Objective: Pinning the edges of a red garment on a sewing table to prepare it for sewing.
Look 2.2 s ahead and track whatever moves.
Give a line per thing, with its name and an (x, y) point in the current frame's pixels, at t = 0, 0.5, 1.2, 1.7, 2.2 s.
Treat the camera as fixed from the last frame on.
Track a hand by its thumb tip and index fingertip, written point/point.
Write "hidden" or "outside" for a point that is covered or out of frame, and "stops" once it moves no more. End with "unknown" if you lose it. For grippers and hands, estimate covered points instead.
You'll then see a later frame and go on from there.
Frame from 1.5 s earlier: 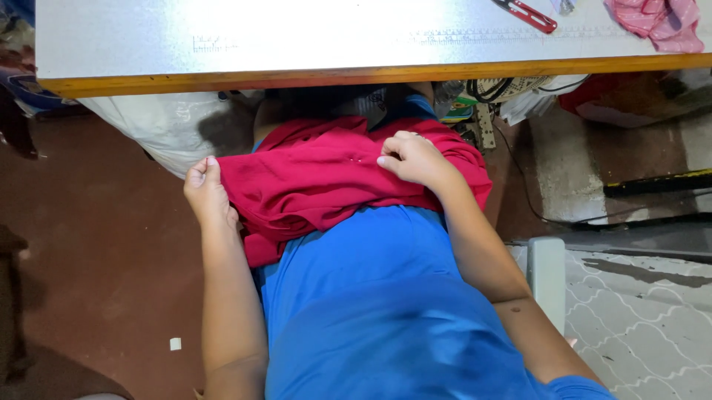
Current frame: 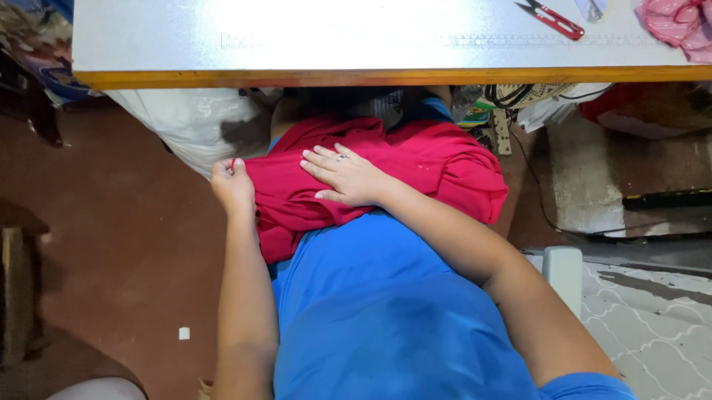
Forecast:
red garment: (367, 180) (360, 181) (378, 176) (383, 180) (355, 188)
left hand: (237, 160)/(234, 160) (223, 146)/(221, 142) (259, 141)/(255, 135) (292, 163)/(284, 151) (195, 147)/(186, 143)
right hand: (313, 197)/(300, 164) (303, 163)/(292, 142) (281, 162)/(279, 136) (312, 158)/(309, 159) (366, 171)/(369, 155)

